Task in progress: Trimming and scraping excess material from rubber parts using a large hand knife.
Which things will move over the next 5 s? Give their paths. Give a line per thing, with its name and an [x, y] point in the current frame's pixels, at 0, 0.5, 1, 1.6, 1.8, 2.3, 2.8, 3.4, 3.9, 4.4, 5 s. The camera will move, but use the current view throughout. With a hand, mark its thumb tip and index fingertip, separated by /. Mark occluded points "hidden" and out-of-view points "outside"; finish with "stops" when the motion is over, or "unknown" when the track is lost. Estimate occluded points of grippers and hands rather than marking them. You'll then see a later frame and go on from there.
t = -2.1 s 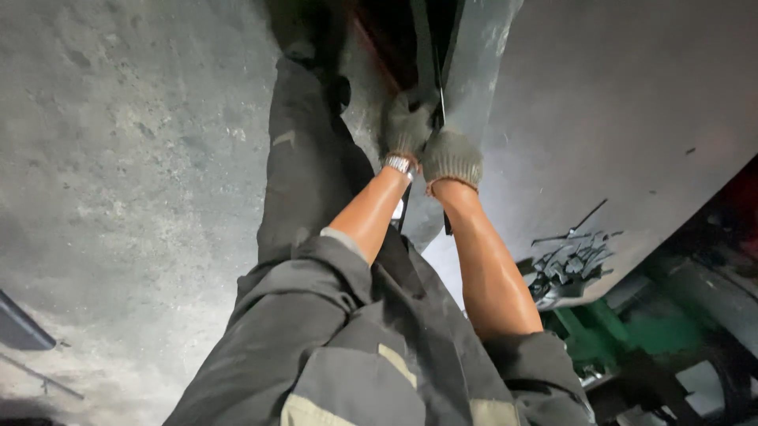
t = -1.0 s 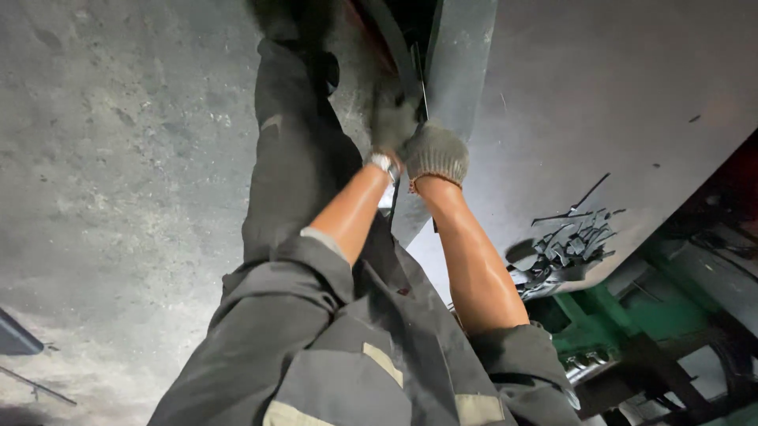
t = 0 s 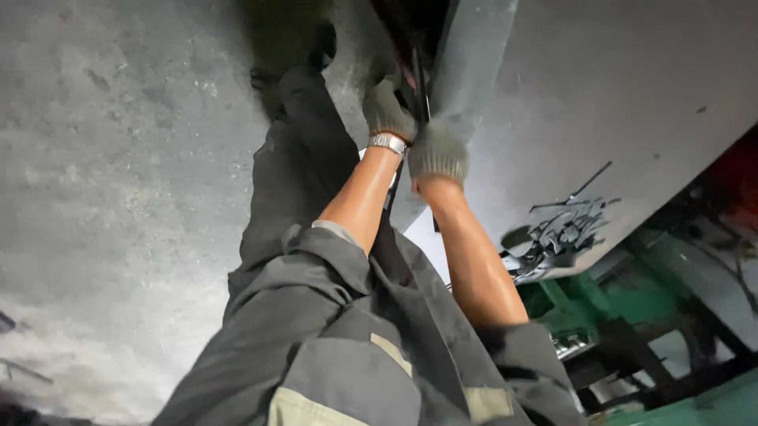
large hand knife: [426, 115] [422, 134] [422, 153] [419, 187] [411, 182] [416, 195] [402, 215] [403, 223] [402, 226] [396, 225] [395, 249]
long dark rubber strip: [405, 92] [406, 95] [402, 107] [392, 124] [395, 131] [397, 151] [386, 155] [393, 169] [386, 176] [381, 183] [384, 193]
left hand: [389, 77]/[399, 72] [409, 100]/[400, 90] [405, 118]/[405, 111] [393, 118]/[399, 125] [385, 122]/[389, 127] [399, 146]/[399, 142] [379, 151]/[374, 139] [390, 179]/[387, 168] [387, 184]/[383, 173] [378, 183]/[377, 175] [389, 203]/[386, 197]
right hand: [420, 166]/[423, 172] [416, 155]/[422, 159] [417, 175]/[420, 179] [412, 206]/[419, 212] [405, 215]/[413, 219] [408, 211]/[417, 217] [400, 230]/[404, 236] [400, 234]/[408, 241] [398, 239]/[405, 242] [396, 242]/[402, 246] [393, 258]/[401, 263]

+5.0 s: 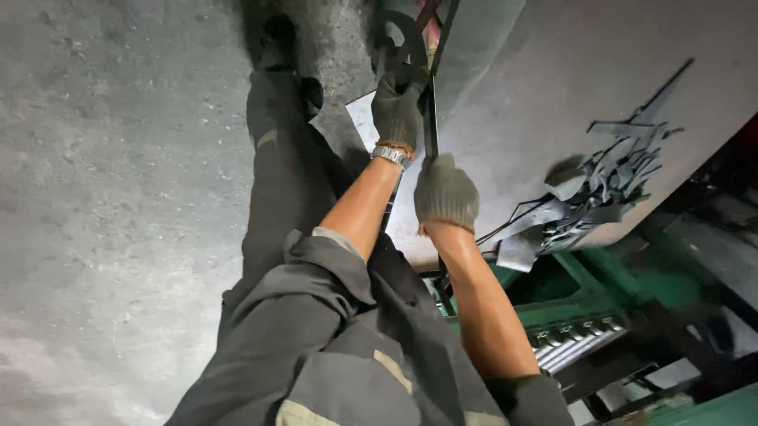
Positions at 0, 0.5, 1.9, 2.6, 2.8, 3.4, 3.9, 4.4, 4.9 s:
large hand knife: [431, 140] [428, 134] [418, 169] [412, 153] [412, 171] [405, 155] [409, 168] [390, 207] [365, 140]
long dark rubber strip: [416, 62] [408, 68] [397, 97] [384, 111] [383, 108] [370, 106] [378, 108] [386, 106] [382, 113]
left hand: [423, 76]/[417, 71] [407, 76]/[405, 63] [396, 99]/[392, 84] [370, 97]/[380, 107] [374, 99]/[379, 100] [364, 91]/[368, 115] [390, 114]/[393, 112] [377, 91]/[391, 91] [396, 149]/[402, 111]
right hand: [429, 151]/[438, 163] [425, 161]/[433, 164] [414, 184]/[422, 193] [413, 176]/[419, 181] [411, 188]/[417, 196] [394, 184]/[408, 188] [412, 187]/[419, 190] [397, 237]/[408, 242] [367, 164]/[380, 164]

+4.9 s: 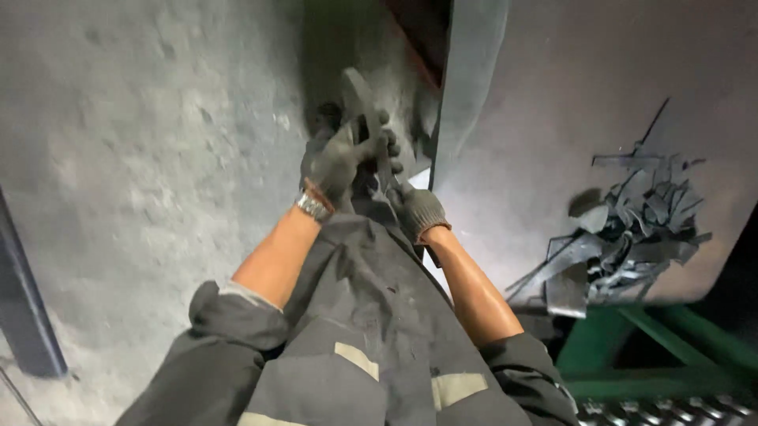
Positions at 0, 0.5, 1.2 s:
large hand knife: [388, 178] [357, 34] outside
long dark rubber strip: [371, 118] outside outside
left hand: [378, 133]/[384, 121] outside/[375, 19] outside
right hand: [390, 191]/[402, 196] [372, 68]/[379, 75] outside

